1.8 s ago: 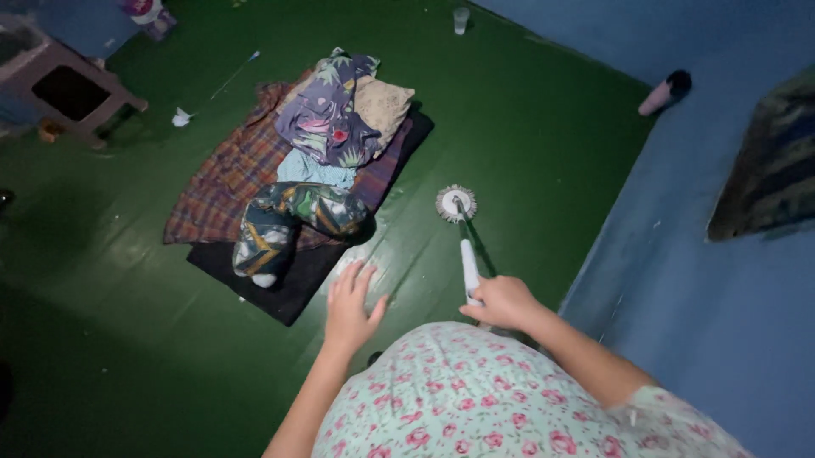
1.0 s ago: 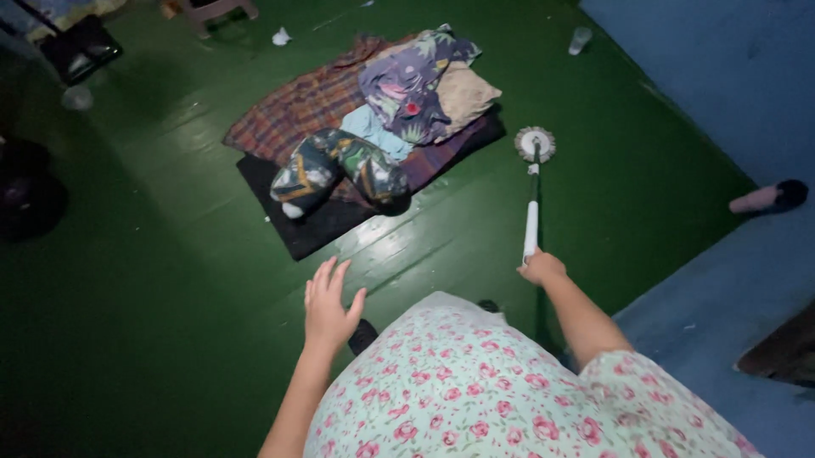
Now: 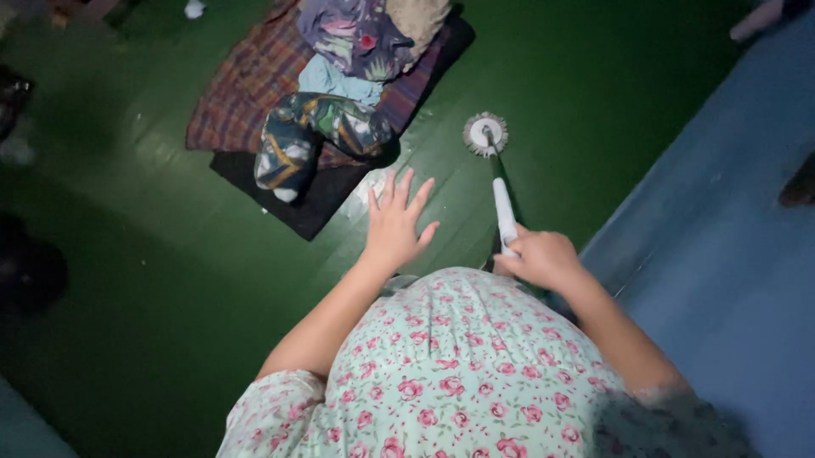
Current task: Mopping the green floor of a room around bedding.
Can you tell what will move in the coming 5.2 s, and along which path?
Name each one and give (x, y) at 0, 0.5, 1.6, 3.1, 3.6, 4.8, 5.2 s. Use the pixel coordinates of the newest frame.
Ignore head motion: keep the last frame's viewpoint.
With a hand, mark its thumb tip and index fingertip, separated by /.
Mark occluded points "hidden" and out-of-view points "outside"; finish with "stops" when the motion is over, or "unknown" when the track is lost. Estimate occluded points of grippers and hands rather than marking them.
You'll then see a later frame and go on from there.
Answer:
white-handled spin mop: (499, 186) (497, 81) (489, 195) (478, 163) (486, 177) (562, 84) (557, 129)
left hand: (435, 228)/(430, 180) (387, 226)/(352, 194) (434, 225)/(430, 178) (395, 204)/(380, 160) (429, 206)/(425, 160) (452, 152)/(439, 109) (482, 171)/(488, 125)
right hand: (500, 264)/(516, 264) (501, 140)/(509, 122) (486, 276)/(499, 270) (464, 229)/(478, 225) (465, 240)/(483, 240) (564, 152)/(572, 151) (548, 201)/(558, 202)

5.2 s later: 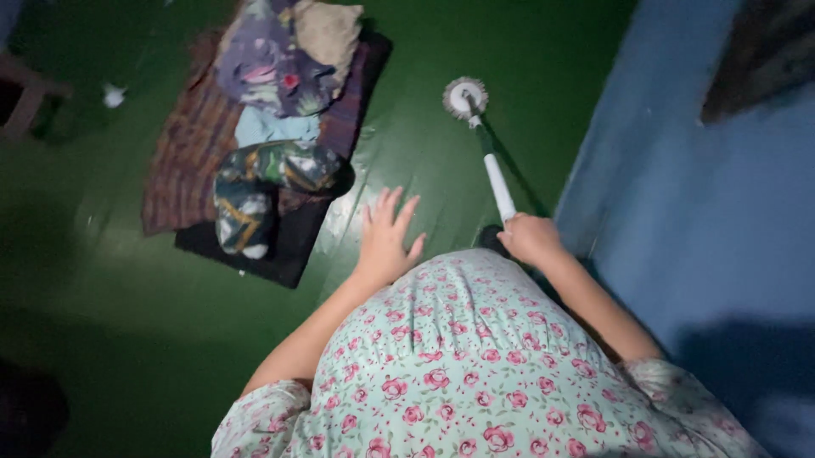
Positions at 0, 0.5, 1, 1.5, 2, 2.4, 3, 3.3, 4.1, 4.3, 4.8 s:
white-handled spin mop: (490, 162) (496, 224) (525, 141) (515, 165) (521, 162) (549, 156) (527, 193) (563, 160) (499, 168) (505, 130) (481, 158)
left hand: (421, 238)/(413, 195) (442, 266)/(452, 226) (445, 247)/(443, 207) (438, 250)/(430, 211) (442, 252)/(442, 209) (441, 245)/(441, 205) (445, 248)/(449, 206) (447, 246)/(449, 205) (435, 229)/(424, 189) (424, 228)/(409, 189) (405, 228)/(384, 192)
right hand: (502, 235)/(512, 231) (495, 292)/(511, 301) (520, 195)/(531, 196) (489, 238)/(500, 235) (489, 206)/(505, 213) (518, 222)/(529, 219) (486, 235)/(499, 237) (526, 208)/(538, 203) (496, 239)/(513, 237) (507, 195)/(514, 191) (483, 223)/(494, 214)

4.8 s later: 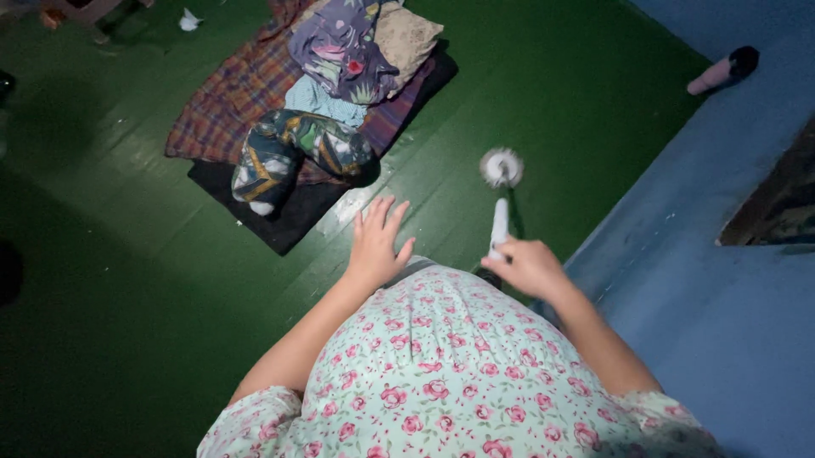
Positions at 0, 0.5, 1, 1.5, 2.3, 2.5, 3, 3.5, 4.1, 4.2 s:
white-handled spin mop: (502, 205) (511, 184) (497, 216) (499, 179) (491, 198) (501, 184) (478, 220) (502, 178) (484, 207) (489, 198)
left hand: (411, 242)/(404, 202) (412, 238)/(405, 199) (413, 236)/(409, 197) (410, 234)/(405, 194) (405, 232)/(399, 193) (405, 232)/(400, 192) (399, 233)/(393, 193) (403, 226)/(396, 185) (416, 226)/(412, 186) (417, 225)/(413, 185)
right hand: (483, 265)/(496, 261) (497, 241)/(507, 239) (476, 284)/(489, 280) (474, 233)/(485, 229) (464, 254)/(480, 252) (475, 247)/(486, 246) (457, 283)/(472, 282) (481, 244)/(490, 243) (457, 263)/(471, 263) (462, 256)/(475, 254)

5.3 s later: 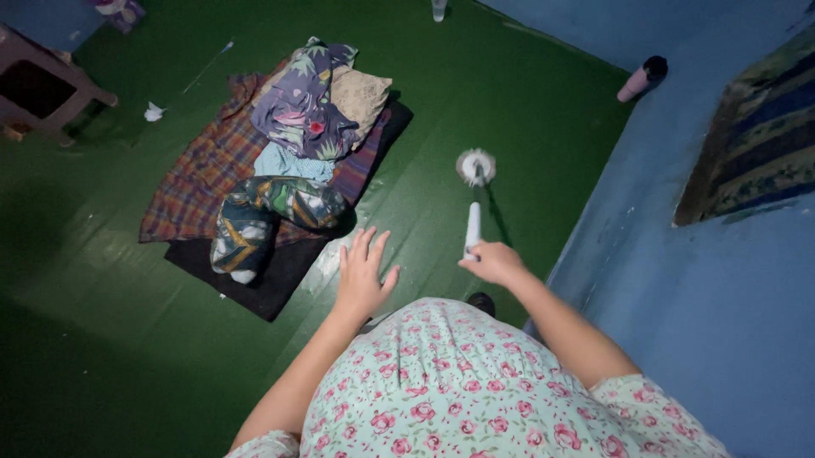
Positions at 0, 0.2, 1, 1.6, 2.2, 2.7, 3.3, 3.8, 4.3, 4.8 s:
white-handled spin mop: (475, 210) (493, 202) (488, 205) (469, 242) (521, 202) (478, 246) (543, 219) (486, 256) (551, 223) (516, 267)
left hand: (396, 270)/(385, 233) (391, 269)/(378, 231) (396, 267)/(386, 230) (400, 268)/(389, 231) (391, 265)/(378, 229) (409, 266)/(403, 229) (391, 272)/(380, 236) (413, 272)/(407, 234) (405, 270)/(397, 232) (440, 290)/(444, 250)
right hand: (459, 267)/(468, 264) (487, 264)/(495, 254) (465, 256)/(476, 256) (437, 291)/(454, 293) (506, 258)/(515, 252) (439, 289)/(450, 290) (516, 274)/(524, 269) (439, 292)/(448, 293) (517, 267)/(533, 263) (476, 301)/(487, 308)

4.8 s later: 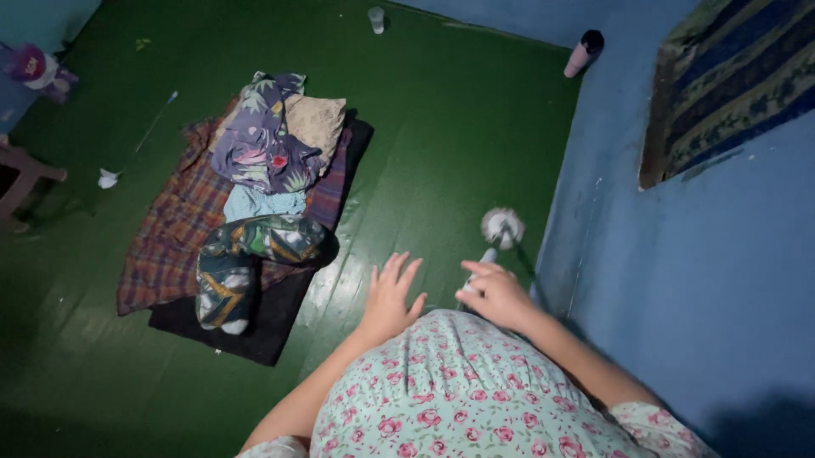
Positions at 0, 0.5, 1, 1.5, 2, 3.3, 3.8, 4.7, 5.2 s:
white-handled spin mop: (490, 254) (484, 268) (469, 262) (517, 224) (439, 279) (479, 185) (453, 213) (421, 333) (437, 226)
left hand: (422, 297)/(415, 257) (429, 305)/(429, 266) (407, 303)/(398, 266) (364, 306)/(355, 270) (362, 309)/(358, 271) (351, 345)/(319, 320) (335, 330)/(310, 298) (352, 353)/(343, 313) (343, 330)/(317, 300)
right hand: (461, 298)/(474, 301) (468, 302)/(478, 306) (434, 306)/(446, 303) (496, 274)/(511, 267) (425, 334)/(440, 334) (495, 257)/(499, 245) (455, 282)/(458, 269) (424, 415)/(441, 409) (441, 281)/(453, 272)

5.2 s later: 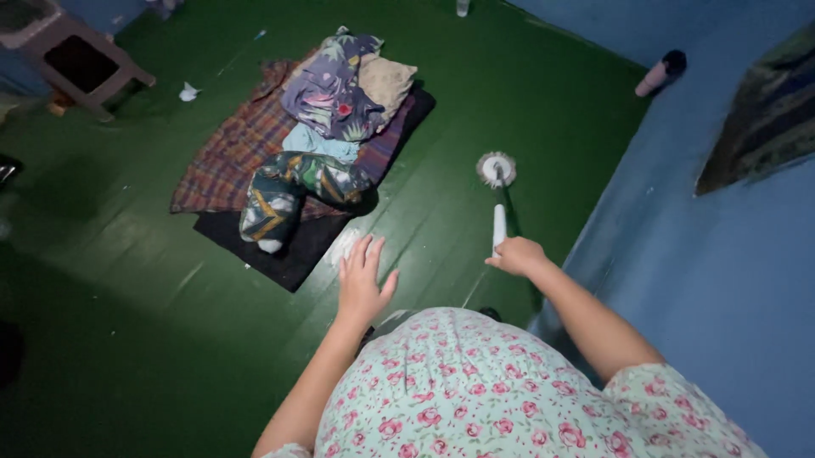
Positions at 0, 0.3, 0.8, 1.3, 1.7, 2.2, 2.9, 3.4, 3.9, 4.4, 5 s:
white-handled spin mop: (499, 211) (508, 210) (458, 294) (453, 299) (494, 203) (505, 195) (433, 294) (473, 211) (485, 171) (445, 237) (460, 217)
left hand: (395, 274)/(381, 239) (376, 283)/(359, 249) (374, 305)/(376, 267) (388, 304)/(392, 265) (371, 271)/(356, 237) (359, 272)/(341, 239) (374, 297)/(379, 260) (377, 266)/(363, 231) (371, 263)/(351, 232) (369, 268)/(370, 231) (378, 259)/(369, 224)
right hand: (486, 263)/(500, 260) (500, 273)/(511, 264) (436, 366)/(450, 363) (436, 373)/(452, 369) (482, 261)/(492, 256) (504, 256)/(514, 238) (423, 369)/(435, 365) (469, 276)/(480, 272) (495, 232)/(500, 222) (430, 295)/(438, 292) (434, 279)/(446, 278)

